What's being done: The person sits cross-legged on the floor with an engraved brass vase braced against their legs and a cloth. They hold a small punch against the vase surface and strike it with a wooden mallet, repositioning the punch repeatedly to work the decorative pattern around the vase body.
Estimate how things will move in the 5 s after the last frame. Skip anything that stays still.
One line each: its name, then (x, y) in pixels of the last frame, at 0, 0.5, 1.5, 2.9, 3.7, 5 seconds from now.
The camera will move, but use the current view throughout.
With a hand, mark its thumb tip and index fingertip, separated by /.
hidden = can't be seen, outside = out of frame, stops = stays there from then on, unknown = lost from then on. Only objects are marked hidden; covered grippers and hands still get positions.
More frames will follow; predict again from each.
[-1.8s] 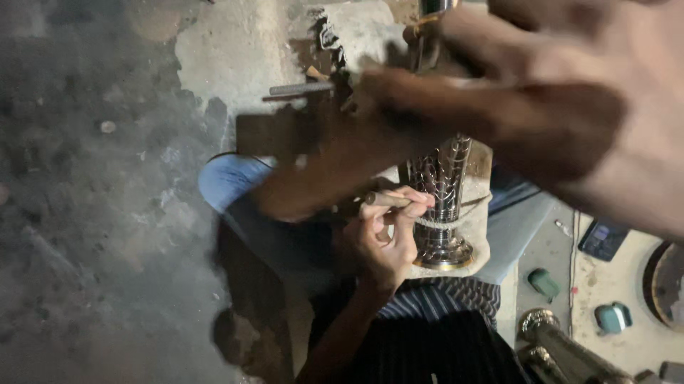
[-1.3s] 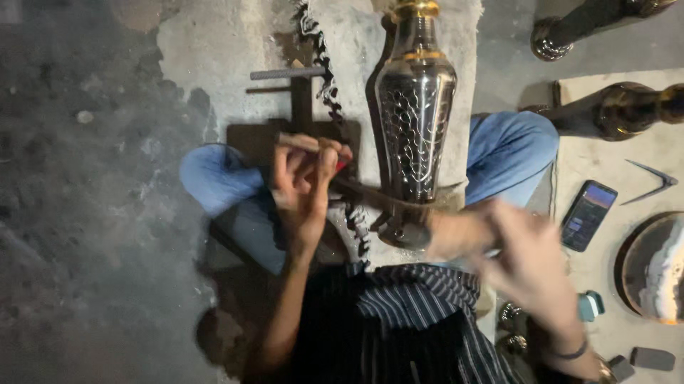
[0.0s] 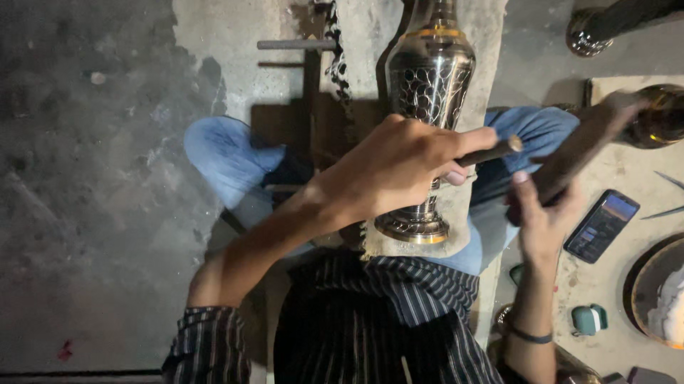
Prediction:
small metal punch: (487, 154) (486, 166) (500, 169) (476, 156) (399, 164) (418, 147)
wooden mallet stick: (577, 153) (638, 175) (581, 190) (630, 173) (402, 103) (559, 220)
left hand: (454, 164)/(495, 139) (436, 168)/(496, 151) (461, 168)/(515, 150) (439, 158)/(481, 137) (399, 171)/(407, 171) (429, 165)/(431, 155)
right hand: (520, 174)/(538, 163) (591, 186)/(611, 172) (519, 206)/(571, 179) (623, 157)/(618, 153) (520, 116)/(468, 76) (504, 212)/(530, 200)

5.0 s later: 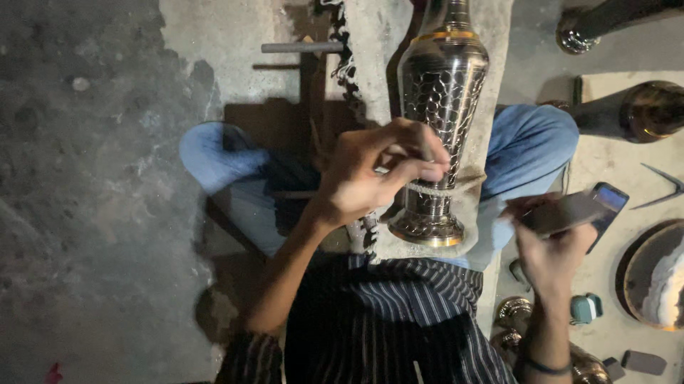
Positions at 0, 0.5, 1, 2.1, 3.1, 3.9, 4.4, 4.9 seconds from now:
small metal punch: (424, 148) (456, 146) (467, 162) (393, 178) (460, 156) (430, 165) (414, 170) (394, 174)
wooden mallet stick: (558, 214) (618, 150) (631, 148) (551, 190) (620, 155) (521, 139) (448, 127) (354, 130)
left hand: (436, 167)/(438, 156) (435, 150)/(456, 144) (446, 168)/(467, 143) (385, 190)/(393, 167) (447, 171)/(462, 151) (429, 173)/(445, 180) (410, 174)/(426, 176) (397, 175)/(406, 175)
right hand: (504, 209)/(529, 196) (558, 159)/(587, 147) (575, 176)/(597, 164) (487, 205)/(505, 195) (619, 157)/(616, 145) (566, 133)/(538, 101) (535, 91)/(500, 80) (394, 91)/(351, 82)

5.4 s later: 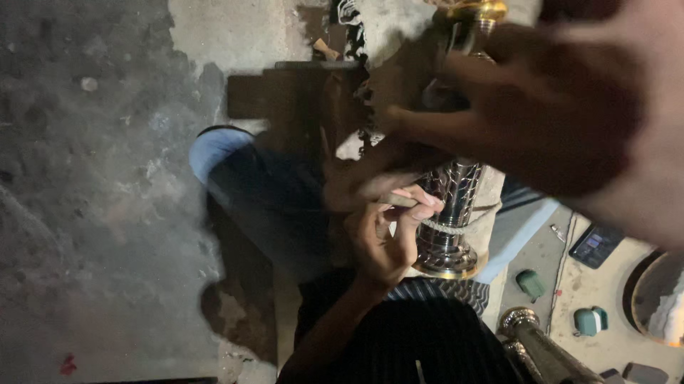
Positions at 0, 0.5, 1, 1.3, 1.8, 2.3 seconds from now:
small metal punch: (402, 201) (397, 190) (401, 185) (404, 190) (434, 182) (438, 180)
wooden mallet stick: (395, 160) (358, 142) (348, 125) (323, 197) (423, 138) (448, 130)
left hand: (419, 204)/(419, 203) (423, 193)/(416, 190) (428, 188)/(411, 186) (424, 189)/(414, 186) (427, 187)/(440, 193) (431, 185)/(443, 190)
right hand: (436, 111)/(388, 106) (439, 111)/(383, 83) (451, 91)/(397, 53) (432, 117)/(359, 102) (552, 104)/(489, 48) (572, 131)/(517, 71)

